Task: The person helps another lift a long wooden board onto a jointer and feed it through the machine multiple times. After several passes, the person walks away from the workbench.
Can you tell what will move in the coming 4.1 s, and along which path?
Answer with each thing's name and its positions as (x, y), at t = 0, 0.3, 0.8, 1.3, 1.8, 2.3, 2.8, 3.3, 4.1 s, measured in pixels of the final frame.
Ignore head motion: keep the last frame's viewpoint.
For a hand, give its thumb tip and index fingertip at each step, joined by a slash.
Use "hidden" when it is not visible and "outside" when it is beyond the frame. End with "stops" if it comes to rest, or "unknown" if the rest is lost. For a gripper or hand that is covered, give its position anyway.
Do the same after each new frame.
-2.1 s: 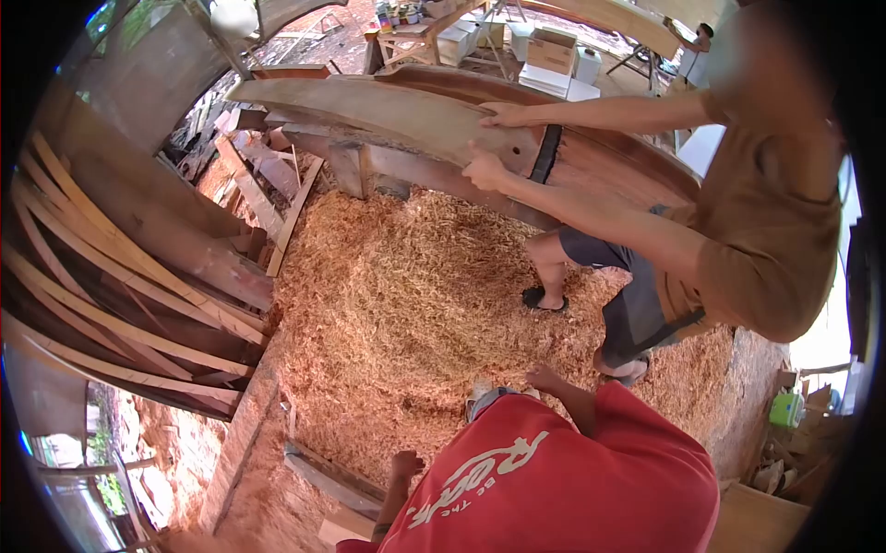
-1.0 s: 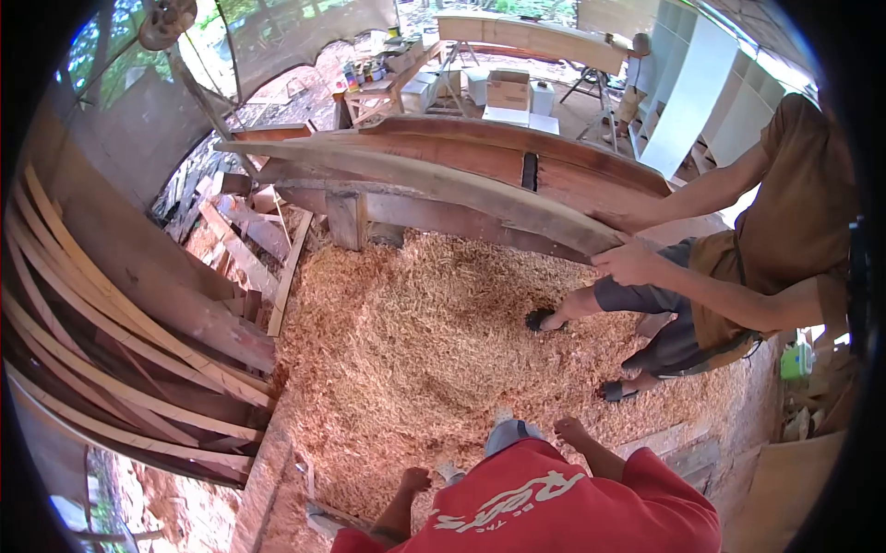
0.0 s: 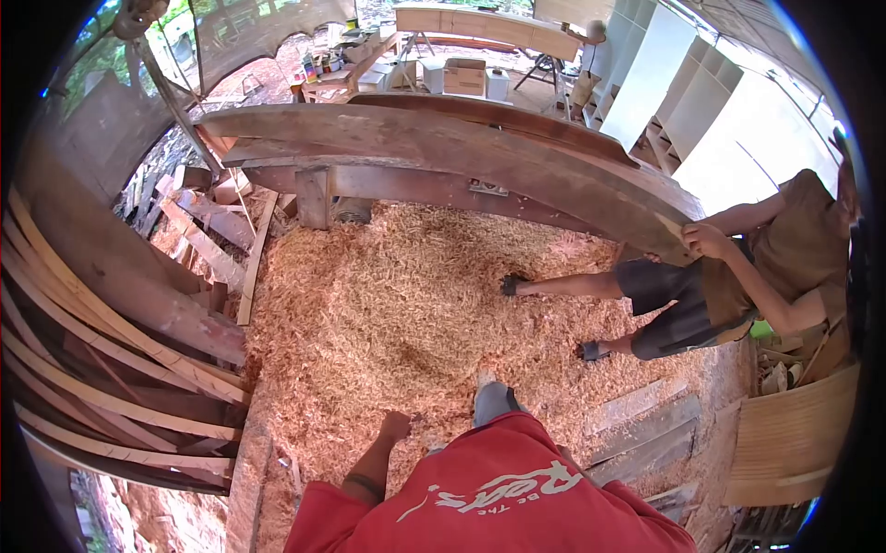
long wooden board: (464, 145) (464, 145) (449, 150) (458, 166) (486, 170) (476, 173) (479, 174) (483, 174) (508, 184)
left hand: (412, 427)/(409, 428) (399, 452)/(394, 455) (406, 455)/(402, 457) (404, 455)/(399, 457) (397, 445)/(400, 451) (401, 429)/(402, 436) (397, 447)/(399, 452) (391, 449)/(390, 450) (416, 443)/(414, 443)
right hand: (547, 450)/(550, 450) (543, 442)/(545, 438) (544, 443)/(544, 441) (541, 447)/(544, 448) (544, 445)/(547, 444) (545, 454)/(547, 457) (541, 448)/(544, 446) (533, 438)/(537, 436) (561, 448)/(562, 450)

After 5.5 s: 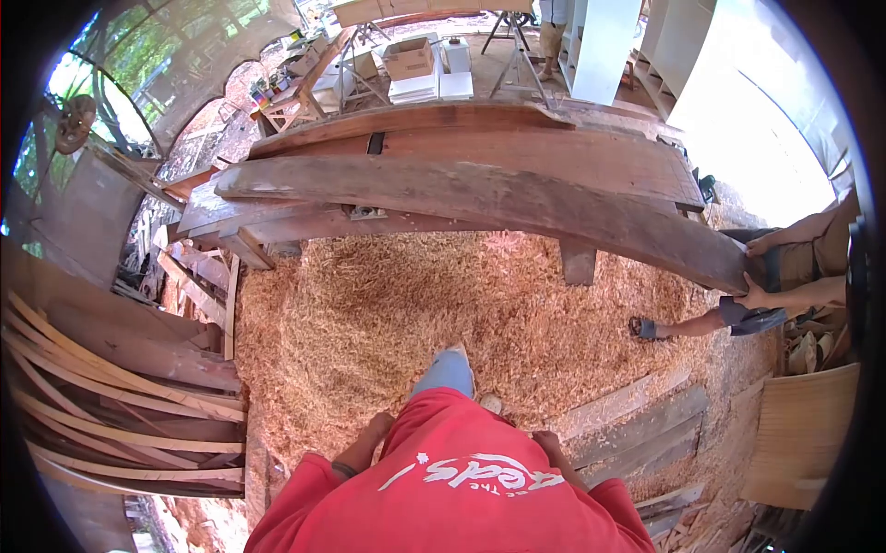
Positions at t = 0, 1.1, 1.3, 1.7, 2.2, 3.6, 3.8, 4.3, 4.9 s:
long wooden board: (478, 194) (455, 166) (460, 160) (474, 159) (514, 149) (545, 140) (546, 129) (546, 116) (552, 117)
left hand: (393, 421)/(394, 426) (405, 346)/(401, 352) (414, 353)/(411, 360) (408, 329)/(411, 335) (409, 339)/(411, 347) stops
right hand: (535, 430)/(531, 435) (554, 377)/(557, 379) (553, 342)/(552, 347) (557, 345)/(556, 351) (551, 352)/(551, 357) stops

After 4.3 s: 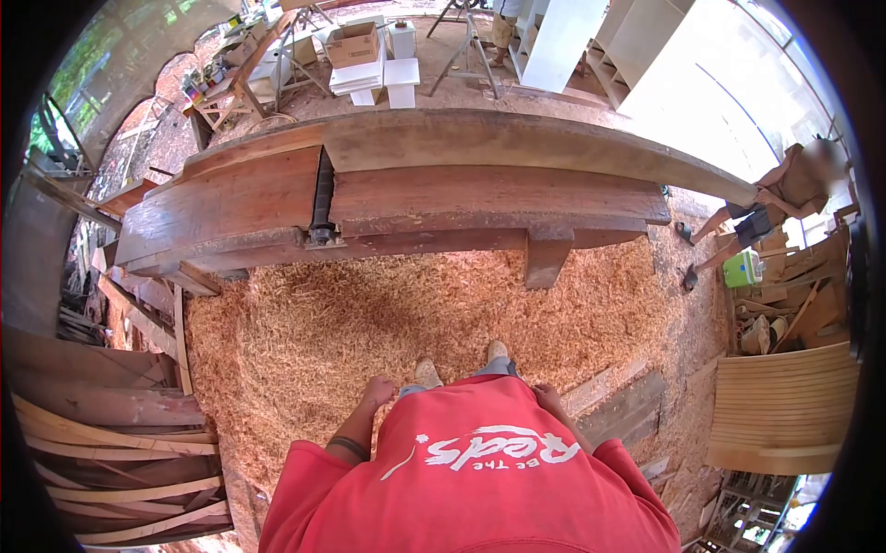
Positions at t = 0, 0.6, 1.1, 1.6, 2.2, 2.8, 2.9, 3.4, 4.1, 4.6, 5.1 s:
long wooden board: (533, 141) (540, 142) (575, 144) (568, 143) (548, 148) (549, 164) (548, 163) (546, 164) (558, 161) (565, 160) (558, 160)

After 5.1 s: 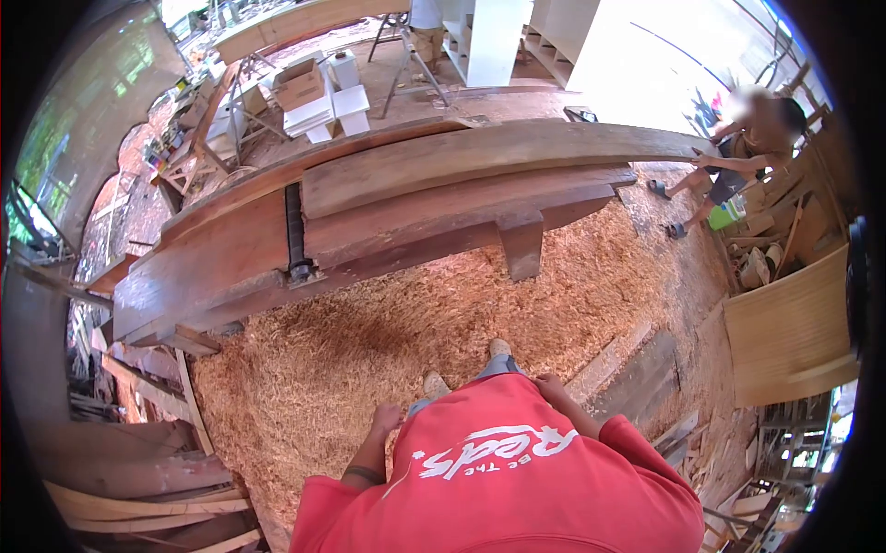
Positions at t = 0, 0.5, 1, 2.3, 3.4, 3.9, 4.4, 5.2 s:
long wooden board: (505, 148) (504, 151) (541, 149) (422, 164) (425, 154) (455, 150) (439, 150) (389, 160)
left hand: (398, 406)/(402, 412) (400, 407)/(404, 413) (406, 405)/(407, 413) (415, 317)/(380, 298) (496, 227)/(478, 166) (350, 271)/(305, 227) (501, 241)/(500, 199) (389, 264)/(366, 221)
right hand: (533, 379)/(534, 382) (533, 379)/(534, 384) (533, 376)/(536, 381) (554, 299)/(583, 276) (538, 219)/(572, 175) (412, 252)/(419, 186) (548, 215)/(573, 195) (418, 234)/(439, 204)

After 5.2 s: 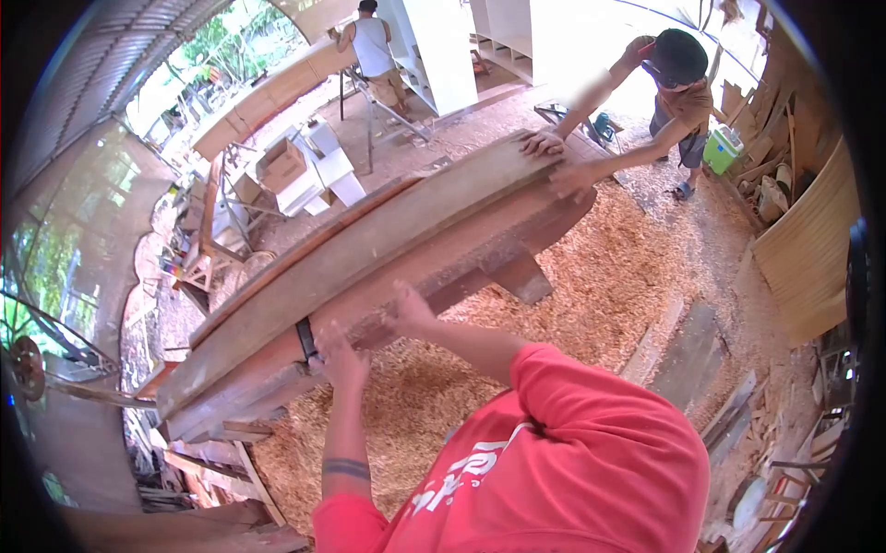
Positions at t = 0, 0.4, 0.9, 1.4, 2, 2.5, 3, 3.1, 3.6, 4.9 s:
long wooden board: (339, 260) (328, 256) (301, 286) (249, 327) (204, 367) (191, 376) (181, 390) (178, 399) (191, 471) (198, 432)
left hand: (367, 355)/(334, 324) (397, 344)/(371, 308) (471, 299)/(458, 257) (336, 400)/(301, 374) (290, 459)/(253, 450) (296, 479)/(258, 475) (301, 481)/(268, 482) (302, 482)/(275, 485) (287, 505)/(294, 510) (300, 469)/(309, 463)
right hand: (388, 319)/(401, 282) (426, 327)/(439, 292) (522, 267)/(553, 248) (351, 344)/(366, 308) (299, 422)/(298, 388) (299, 445)/(290, 415) (313, 448)/(298, 422) (315, 453)/(299, 432) (308, 480)/(275, 469) (387, 471)/(350, 465)

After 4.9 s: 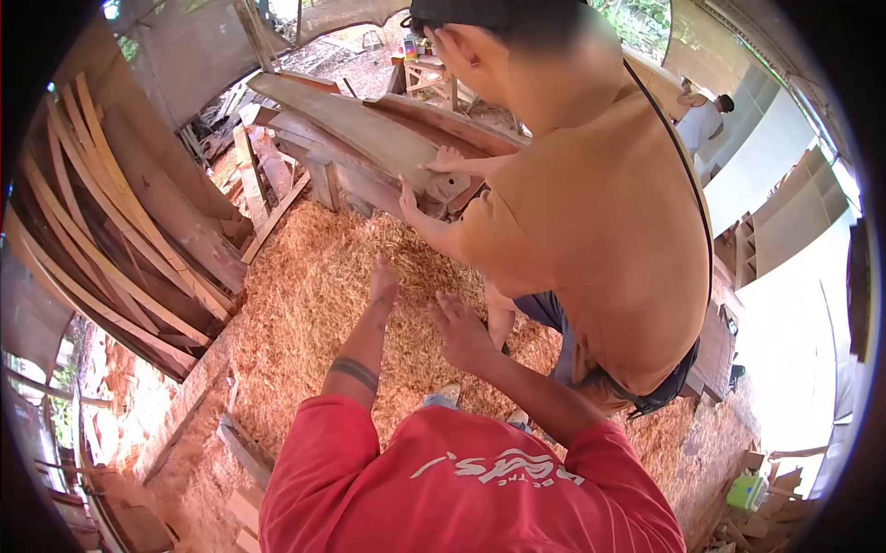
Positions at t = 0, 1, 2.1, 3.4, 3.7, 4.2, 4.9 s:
long wooden board: (367, 131) (363, 154) (503, 252) (522, 251) (512, 246) (549, 275) (567, 284)
left hand: (381, 254)/(384, 260) (359, 290)/(365, 301) (534, 436)/(534, 428) (528, 429)/(524, 437) (455, 386)/(457, 396) (397, 269)/(406, 280) (534, 434)/(530, 439)
right hand: (444, 341)/(436, 303) (421, 351)/(419, 310) (475, 347)/(485, 310) (504, 381)/(512, 359) (530, 433)/(532, 432) (549, 495)/(550, 496) (543, 386)/(560, 356)

